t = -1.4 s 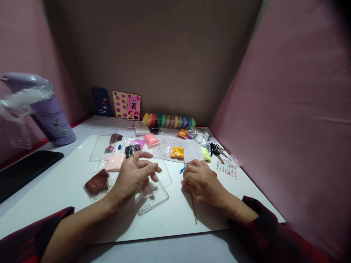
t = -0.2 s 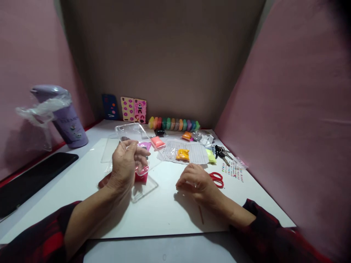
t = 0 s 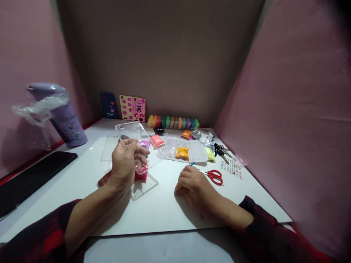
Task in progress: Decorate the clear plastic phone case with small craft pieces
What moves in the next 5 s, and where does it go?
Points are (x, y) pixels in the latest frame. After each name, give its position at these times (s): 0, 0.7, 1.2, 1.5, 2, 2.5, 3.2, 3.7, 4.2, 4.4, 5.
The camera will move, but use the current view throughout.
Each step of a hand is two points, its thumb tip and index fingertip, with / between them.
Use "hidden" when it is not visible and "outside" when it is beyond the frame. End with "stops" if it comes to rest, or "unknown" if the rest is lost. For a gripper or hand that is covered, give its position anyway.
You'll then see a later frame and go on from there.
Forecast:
clear plastic phone case: (133, 147) (133, 148) (134, 150) (133, 151) (132, 149) (133, 150) (127, 142) (127, 145) (129, 147) stops
left hand: (139, 142)/(137, 143) (139, 143)/(136, 143) (140, 144)/(137, 144) (141, 144)/(137, 144) (138, 143)/(134, 144) (140, 143)/(135, 144) (132, 139)/(129, 141) (132, 140)/(128, 141) (134, 141)/(130, 143) stops
right hand: (182, 185)/(180, 193) (186, 182)/(181, 186) (184, 183)/(180, 187) (183, 185)/(178, 192) (182, 179)/(178, 184) (190, 181)/(186, 185) (156, 167)/(152, 172) (175, 186)/(167, 189) (178, 225)/(170, 230) (184, 216)/(173, 218) (231, 185)/(228, 188)

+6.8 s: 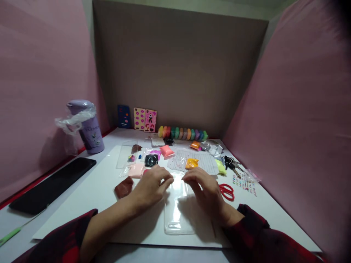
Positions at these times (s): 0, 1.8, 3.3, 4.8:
left hand: (172, 180)/(173, 188) (137, 148)/(140, 150) (140, 150)/(142, 152) (140, 148)/(146, 147)
right hand: (189, 179)/(185, 183) (196, 184)/(192, 185) (195, 185)/(192, 186) (215, 168)/(208, 175)

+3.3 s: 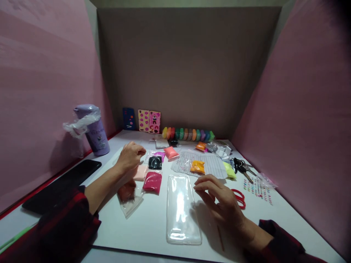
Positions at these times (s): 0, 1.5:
right hand: (200, 191)/(196, 192) (221, 172)/(214, 180)

